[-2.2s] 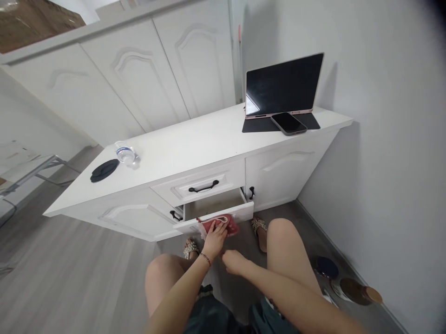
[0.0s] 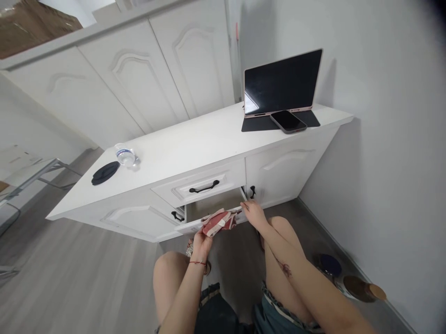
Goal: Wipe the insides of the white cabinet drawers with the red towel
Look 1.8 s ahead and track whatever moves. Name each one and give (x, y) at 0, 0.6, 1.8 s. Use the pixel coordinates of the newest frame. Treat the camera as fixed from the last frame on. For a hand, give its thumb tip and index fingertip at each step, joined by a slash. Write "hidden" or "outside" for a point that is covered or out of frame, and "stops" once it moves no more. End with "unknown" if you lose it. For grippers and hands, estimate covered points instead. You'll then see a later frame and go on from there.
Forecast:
red towel with white lettering: (218, 222) (184, 232) (175, 252)
left hand: (207, 223)/(213, 214) (172, 233)/(181, 223) (161, 253)/(163, 246)
right hand: (242, 203)/(241, 206) (241, 207)/(238, 207) (214, 217)/(214, 218)

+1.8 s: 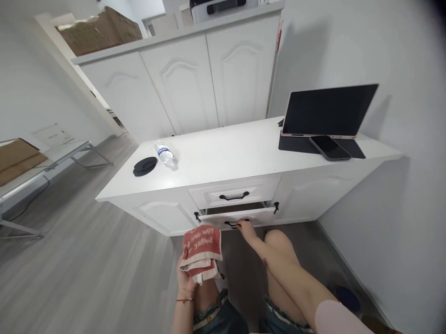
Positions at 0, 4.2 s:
red towel with white lettering: (202, 251) (214, 271)
left hand: (189, 250)/(192, 243) (202, 270)/(206, 266)
right hand: (236, 224)/(235, 225) (255, 251)/(255, 254)

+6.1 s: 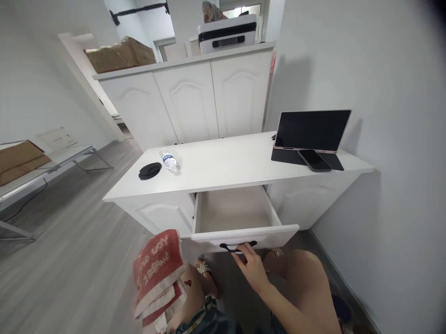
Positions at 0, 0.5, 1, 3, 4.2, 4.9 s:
red towel with white lettering: hidden (170, 244) (210, 216) (235, 199) (257, 220) (235, 225)
right hand: (235, 253)/(235, 251) (236, 262)/(236, 262) stops

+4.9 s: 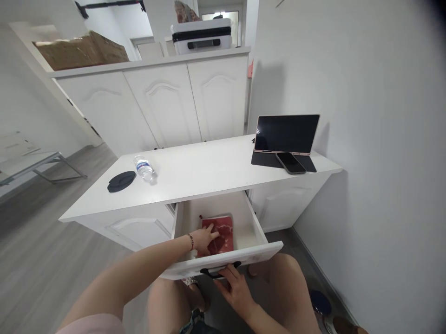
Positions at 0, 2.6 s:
red towel with white lettering: (218, 235) (131, 272)
left hand: (208, 258)/(220, 235) (134, 288)/(136, 281)
right hand: (216, 281)/(217, 276) (274, 255)/(277, 239)

